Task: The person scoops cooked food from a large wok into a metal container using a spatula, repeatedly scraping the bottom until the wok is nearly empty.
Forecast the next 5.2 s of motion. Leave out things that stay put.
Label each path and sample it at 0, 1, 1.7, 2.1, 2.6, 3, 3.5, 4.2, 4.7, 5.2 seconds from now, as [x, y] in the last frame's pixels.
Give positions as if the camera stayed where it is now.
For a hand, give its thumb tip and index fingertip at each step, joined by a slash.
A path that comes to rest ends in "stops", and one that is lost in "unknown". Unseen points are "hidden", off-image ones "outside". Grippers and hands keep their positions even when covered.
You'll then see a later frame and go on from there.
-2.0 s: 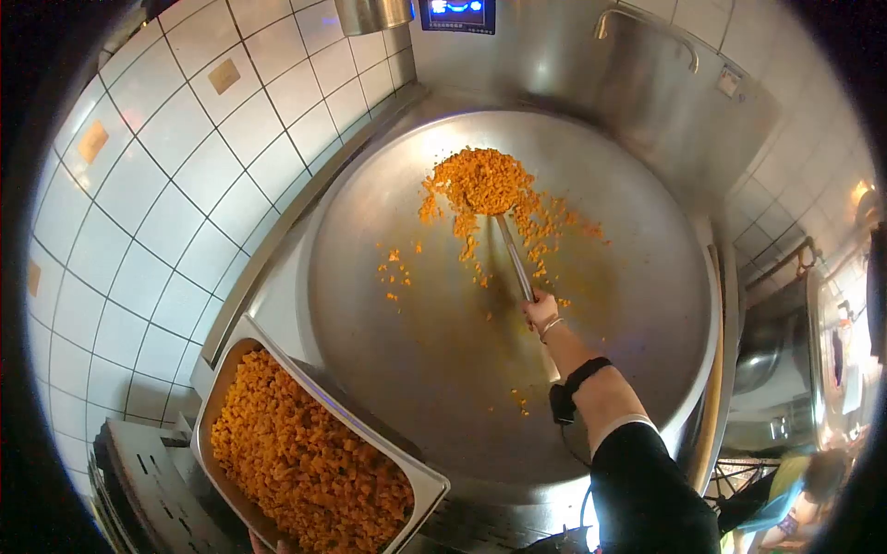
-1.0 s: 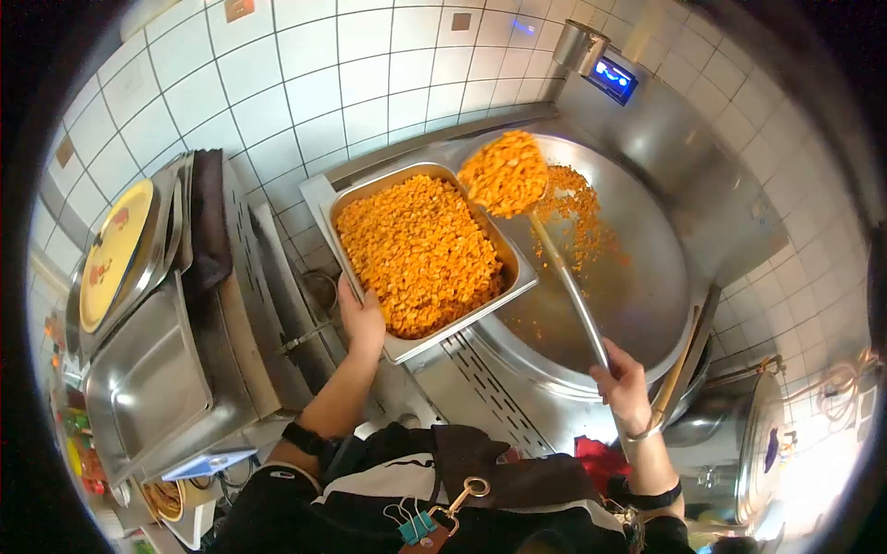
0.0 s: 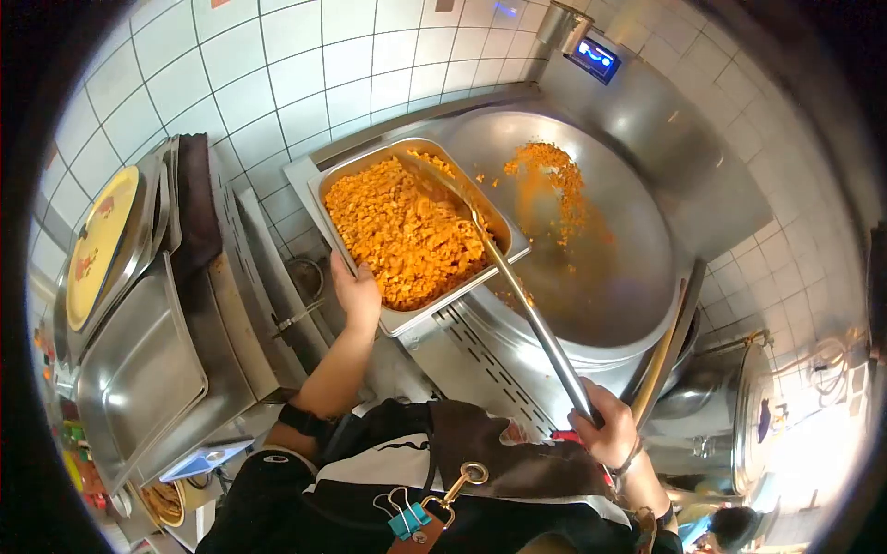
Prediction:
long-handled metal spatula: [513, 281] [533, 288] [544, 274] [527, 244] [492, 225] [497, 219] [495, 248] [490, 292] [491, 305] [618, 238]
right hand: [574, 421]/[578, 382] [591, 413]/[596, 377] [601, 403]/[604, 365] [586, 374]/[588, 334] [553, 341]/[558, 304] [550, 320]/[556, 286] [554, 343]/[556, 308] [584, 428]/[573, 396] [575, 425]/[565, 397] [632, 351]/[620, 325]

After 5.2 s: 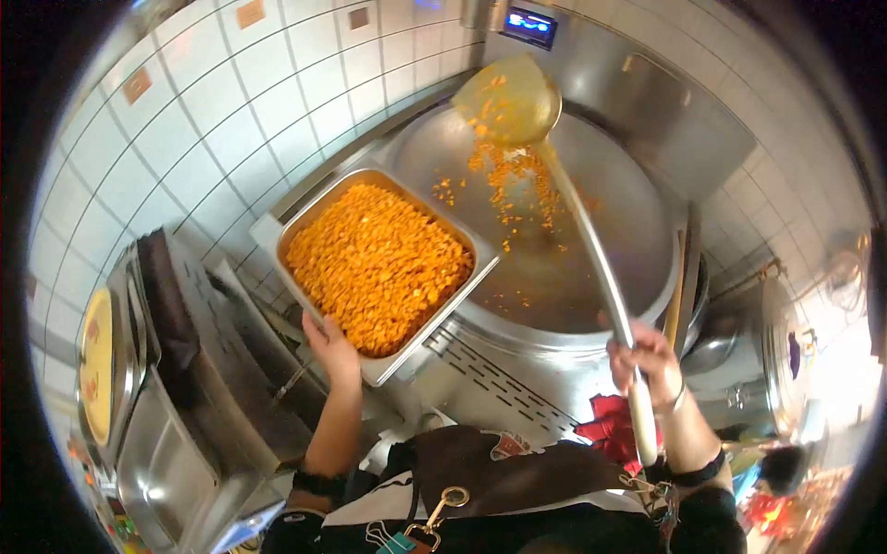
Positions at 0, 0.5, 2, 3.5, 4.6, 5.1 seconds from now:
long-handled metal spatula: [585, 229] [558, 197] [520, 164] [544, 236] [514, 246] [553, 174]
left hand: [327, 315]/[311, 303] [322, 318]/[307, 311] [316, 326]/[306, 312] [318, 324]/[305, 312] [318, 325]/[305, 312] [314, 330]/[300, 315]
right hand: [625, 352]/[607, 324] [555, 213]/[560, 218] [515, 173]/[518, 178] [558, 254]/[556, 257] [513, 270]/[520, 254] [551, 189]/[557, 176]

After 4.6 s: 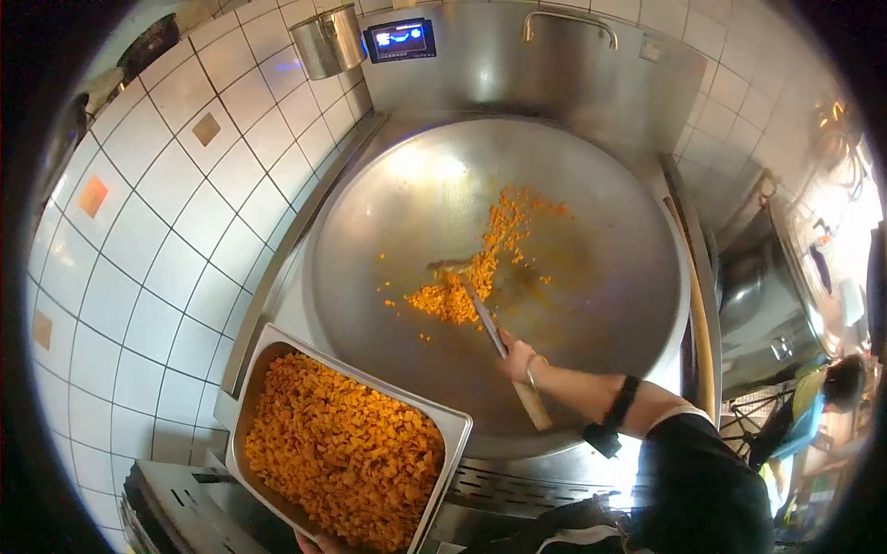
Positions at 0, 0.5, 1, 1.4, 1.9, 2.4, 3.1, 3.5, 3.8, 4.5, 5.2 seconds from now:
long-handled metal spatula: [489, 325] [499, 215] [490, 287] [481, 292] [509, 243] [469, 303] [487, 315] [471, 234] [452, 223] [544, 255] [481, 315]
right hand: [500, 358]/[500, 331] [505, 236]/[506, 213] [479, 324]/[484, 303] [481, 327]/[486, 302] [486, 270]/[497, 248] [465, 323]/[469, 309] [482, 338]/[485, 320] [468, 257]/[473, 234] [453, 235]/[453, 221] [542, 274]/[546, 251] [466, 332]/[476, 318]

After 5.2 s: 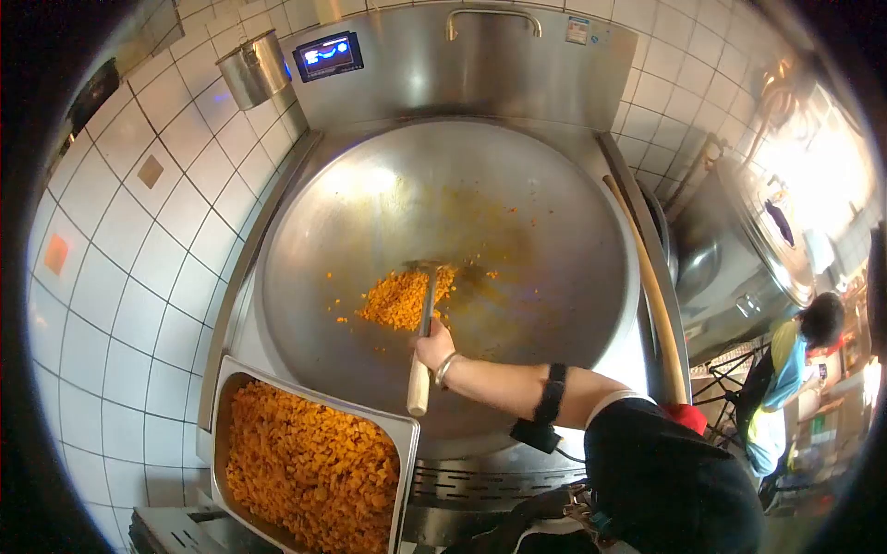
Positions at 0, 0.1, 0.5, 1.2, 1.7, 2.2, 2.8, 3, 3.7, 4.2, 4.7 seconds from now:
long-handled metal spatula: [427, 319] [419, 324] [460, 228] [434, 324] [483, 190] [469, 288] [511, 251] [551, 225] [582, 204] [492, 224] [608, 240]
right hand: [414, 338]/[422, 322] [408, 341]/[414, 327] [452, 254]/[465, 225] [424, 343]/[427, 327] [484, 219]/[489, 191] [442, 304]/[468, 290] [535, 293]/[518, 297] [614, 261]/[614, 255] [620, 204]/[626, 201] [537, 207]/[535, 207] [652, 201]/[656, 198]

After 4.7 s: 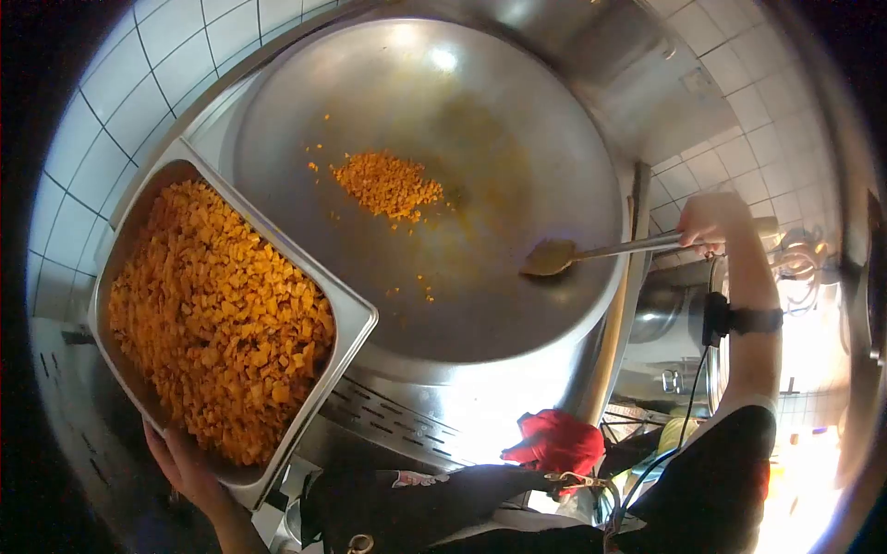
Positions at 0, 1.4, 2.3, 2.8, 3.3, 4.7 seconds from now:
long-handled metal spatula: [631, 248] [566, 265] [559, 288] [424, 199] [443, 209] [377, 363]
rectangular steel food pan: [224, 321] [223, 323] [218, 326] [217, 321] [213, 318] [193, 345]
left hand: [165, 435]/[150, 413] [165, 430]/[150, 408] [167, 431]/[150, 409] [162, 428]/[145, 407] [163, 429]/[147, 405] [167, 416]/[152, 397]
right hand: [690, 246]/[692, 246] [670, 257]/[659, 256] [625, 306]/[618, 299] [431, 239]/[433, 220] [466, 267]/[463, 244] [508, 490]/[503, 467]

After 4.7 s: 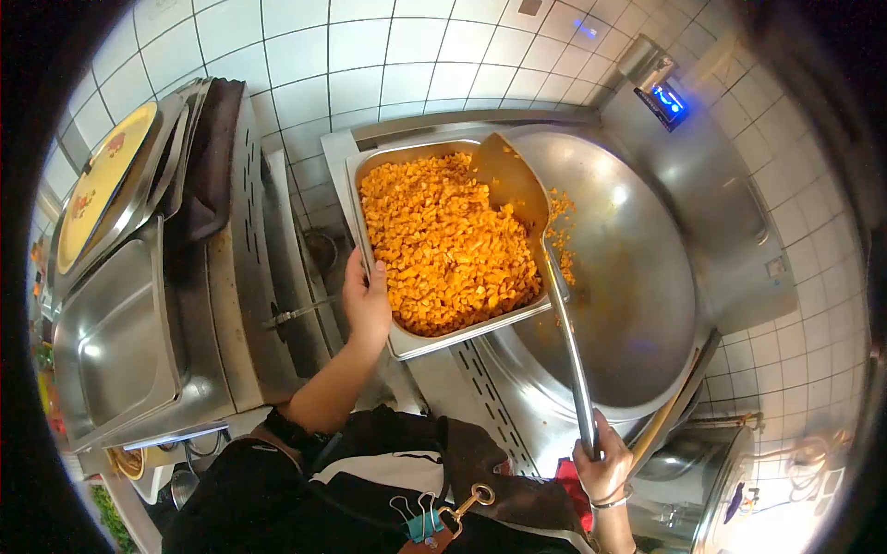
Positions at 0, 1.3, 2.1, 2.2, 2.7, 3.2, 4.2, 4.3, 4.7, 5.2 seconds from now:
long-handled metal spatula: [563, 316] [577, 311] [685, 317] [674, 317] [657, 373] [583, 282] [603, 257] [592, 274] [624, 275] [632, 371]
right hand: [584, 442]/[596, 414] [556, 447]/[559, 430] [641, 452]/[638, 430] [659, 426]/[661, 415] [676, 396]/[682, 397] [589, 308]/[592, 314] [634, 351]/[650, 336] [627, 361]/[644, 343] [645, 373]/[656, 362] [656, 387]/[663, 395]

